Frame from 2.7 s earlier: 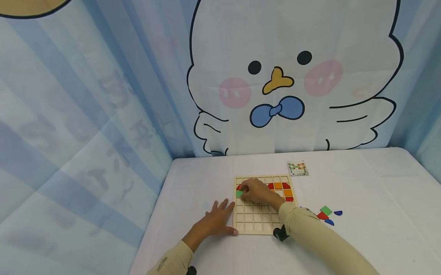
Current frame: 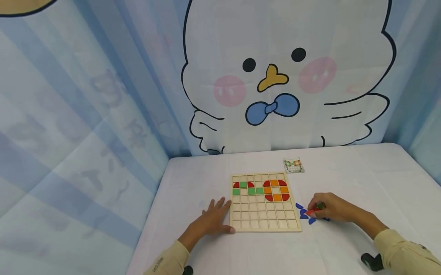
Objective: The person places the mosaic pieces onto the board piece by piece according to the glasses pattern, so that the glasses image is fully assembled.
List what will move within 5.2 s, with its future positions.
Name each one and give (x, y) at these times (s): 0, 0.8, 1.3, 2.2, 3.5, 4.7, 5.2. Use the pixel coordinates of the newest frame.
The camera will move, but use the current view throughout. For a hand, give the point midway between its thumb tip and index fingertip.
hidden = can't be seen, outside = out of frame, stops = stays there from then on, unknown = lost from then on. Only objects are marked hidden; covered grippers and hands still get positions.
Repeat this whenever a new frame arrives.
red quarter-circle tile: (311, 212) (309, 207) (307, 205) (264, 196) (237, 198) stops
right hand: (308, 213) (304, 209) (304, 208) (265, 197) (239, 199) (270, 195) (317, 204)

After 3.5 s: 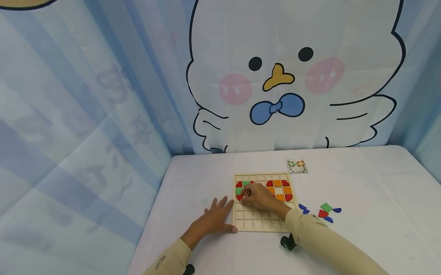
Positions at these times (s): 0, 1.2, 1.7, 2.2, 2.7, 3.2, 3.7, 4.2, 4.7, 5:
green square tile: (326, 207) (326, 207) (326, 207) (327, 207) (326, 207) (327, 206) (327, 206) (325, 202) (300, 196) (279, 197)
right hand: (242, 198) (273, 195) (321, 205) (324, 207) (325, 207) (325, 207) (324, 207) (319, 202) (296, 198) (279, 197)

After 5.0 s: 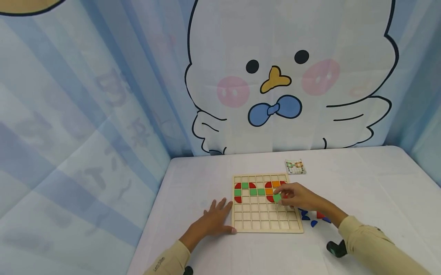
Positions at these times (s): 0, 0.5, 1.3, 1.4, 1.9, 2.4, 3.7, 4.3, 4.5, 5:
green square tile: (277, 198) (258, 196) (245, 199) stops
right hand: (277, 198) (258, 197) (246, 199) (245, 199) (245, 199) (246, 198) (319, 212) (319, 213) (319, 214) (314, 214)

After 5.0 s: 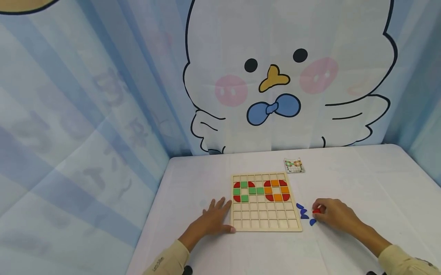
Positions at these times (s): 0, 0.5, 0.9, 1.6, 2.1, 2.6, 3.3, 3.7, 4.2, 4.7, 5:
red quarter-circle tile: (317, 211) (300, 204) (277, 202) (256, 197) (252, 195) stops
right hand: (313, 212) (294, 206) (276, 205) (255, 198) (251, 196) (251, 197) (252, 198) (252, 198) (254, 197) (294, 194) (326, 201)

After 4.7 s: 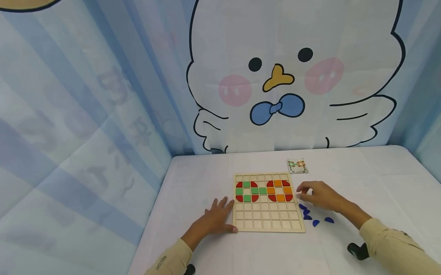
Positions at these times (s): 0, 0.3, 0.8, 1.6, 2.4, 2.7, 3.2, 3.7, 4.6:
blue semicircle tile: (338, 210) (338, 210) (338, 208) (337, 206) (332, 207) (329, 207) (304, 203) (289, 203) (289, 206)
right hand: (297, 195) (330, 202) (335, 208) (333, 206) (328, 209) (323, 208) (300, 206) (286, 206) (290, 206)

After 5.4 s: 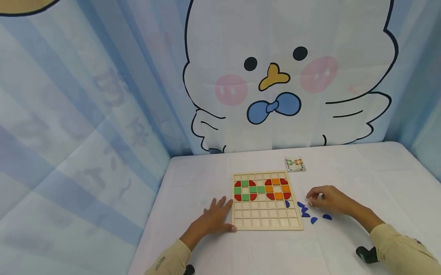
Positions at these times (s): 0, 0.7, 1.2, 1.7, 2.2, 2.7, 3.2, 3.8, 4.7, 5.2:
blue semicircle tile: (327, 217) (326, 217) (325, 210) (312, 207) (296, 209) (291, 211) stops
right hand: (307, 202) (325, 217) (321, 213) (308, 209) (292, 210) (288, 213) (293, 213) (293, 211) (311, 218) (312, 222)

